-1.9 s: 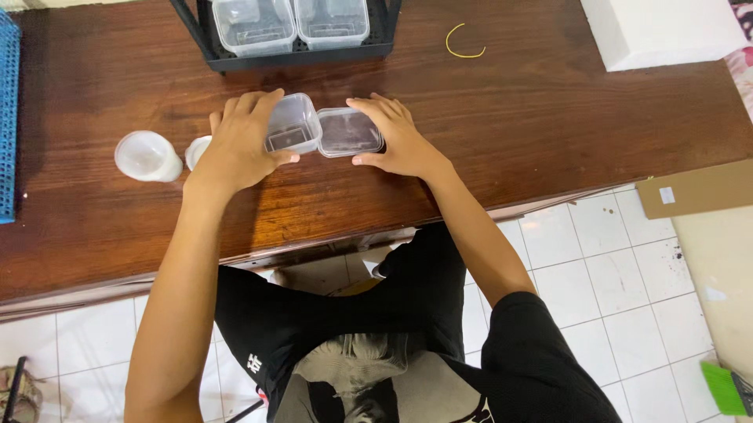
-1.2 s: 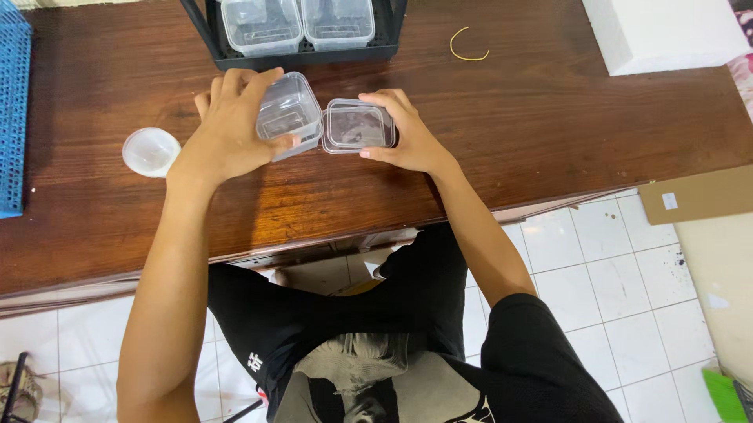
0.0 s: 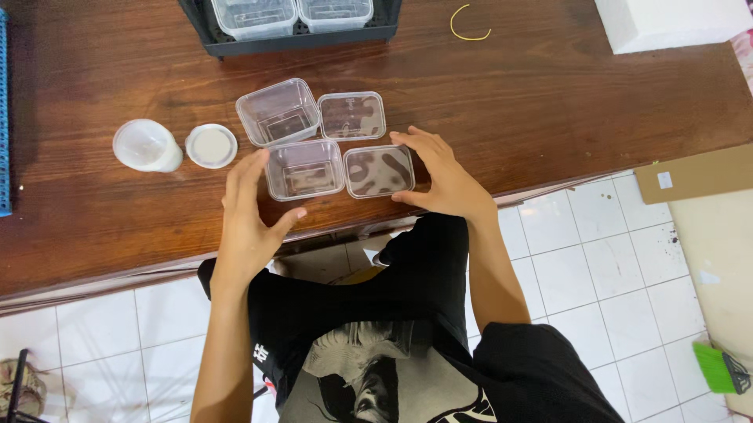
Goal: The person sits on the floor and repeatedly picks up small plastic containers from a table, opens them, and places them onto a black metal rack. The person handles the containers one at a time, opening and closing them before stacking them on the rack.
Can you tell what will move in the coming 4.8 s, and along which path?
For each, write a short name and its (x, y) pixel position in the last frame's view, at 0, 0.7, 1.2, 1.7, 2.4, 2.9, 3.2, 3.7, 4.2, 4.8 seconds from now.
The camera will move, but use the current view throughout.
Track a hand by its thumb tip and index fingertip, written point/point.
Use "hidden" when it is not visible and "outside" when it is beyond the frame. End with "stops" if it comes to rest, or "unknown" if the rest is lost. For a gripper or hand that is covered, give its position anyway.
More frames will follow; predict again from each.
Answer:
clear rectangular plastic container: (305, 169) (304, 185) (331, 188) (336, 187) stops
clear rectangular plastic lid: (379, 170) (380, 171) (359, 176) (337, 185) stops
left hand: (306, 214)/(267, 151) (306, 218)/(269, 154) (331, 217)/(298, 156) (332, 217)/(292, 153) (337, 221)/(294, 156) (331, 220)/(295, 157) (329, 220)/(294, 157) (335, 216)/(295, 158) (329, 217)/(301, 163) (330, 216)/(300, 161)
right hand: (396, 201)/(394, 136) (398, 202)/(392, 134) (347, 224)/(339, 140) (320, 236)/(307, 164) (316, 238)/(307, 182) (316, 238)/(302, 184) (316, 237)/(303, 187) (316, 233)/(308, 197) (324, 232)/(314, 214) (330, 226)/(315, 216)

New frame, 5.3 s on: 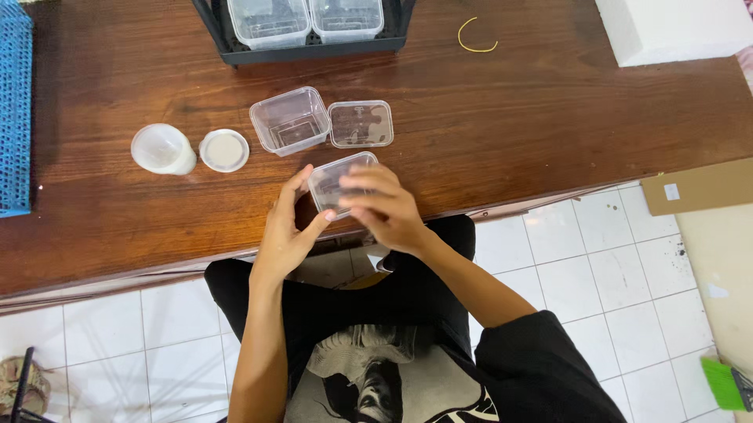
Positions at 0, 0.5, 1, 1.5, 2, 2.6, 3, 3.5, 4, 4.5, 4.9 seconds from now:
clear rectangular plastic container: (345, 186) (342, 188) (335, 191) (330, 190) (319, 186) (326, 170) (329, 168) (332, 170) (328, 172) (334, 187) (322, 170)
clear rectangular plastic lid: (345, 183) (342, 187) (335, 190) (330, 189) (319, 184) (327, 168) (329, 166) (332, 168) (328, 169) (334, 185) (322, 169)
left hand: (334, 213)/(310, 167) (311, 194)/(304, 161) (304, 179)/(304, 163) (295, 177)/(296, 160) (279, 180)/(276, 160) (315, 182)/(298, 150) (330, 190)/(301, 152) (320, 193)/(302, 153) (289, 186)/(300, 155) (294, 184)/(302, 173) (277, 164)/(284, 143)
right hand: (347, 211)/(339, 200) (367, 175)/(354, 157) (339, 165)/(341, 166) (357, 159)/(336, 161) (353, 176)/(333, 152) (368, 162)/(342, 141) (359, 174)/(343, 137) (353, 189)/(344, 135) (363, 174)/(345, 136) (370, 159)/(344, 158) (366, 151)/(342, 130)

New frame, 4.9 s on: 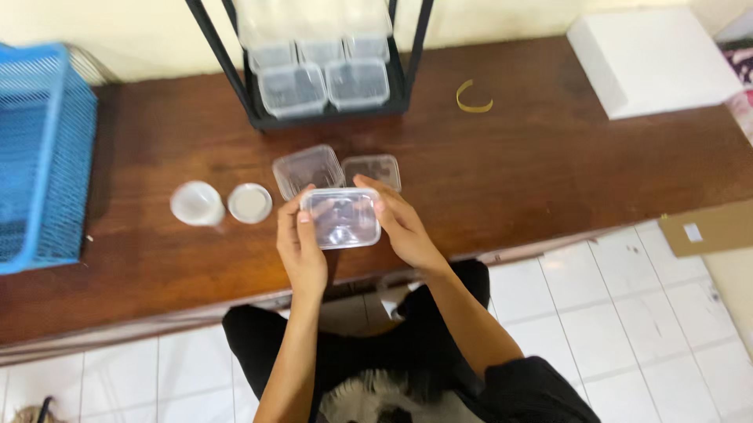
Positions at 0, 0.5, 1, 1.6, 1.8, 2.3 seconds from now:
clear rectangular plastic container: (341, 219) (313, 102) (303, 90) stops
clear rectangular plastic lid: (341, 217) (313, 97) (303, 84) stops
left hand: (303, 214)/(309, 196) (292, 108)/(280, 100) (304, 111)/(263, 92) (305, 112)/(262, 88) (303, 111)/(259, 86) (333, 203)/(295, 149)
right hand: (379, 201)/(360, 184) (333, 128)/(344, 88) (320, 110)/(335, 72) (332, 119)/(338, 75) (330, 117)/(337, 73) (372, 174)/(374, 140)

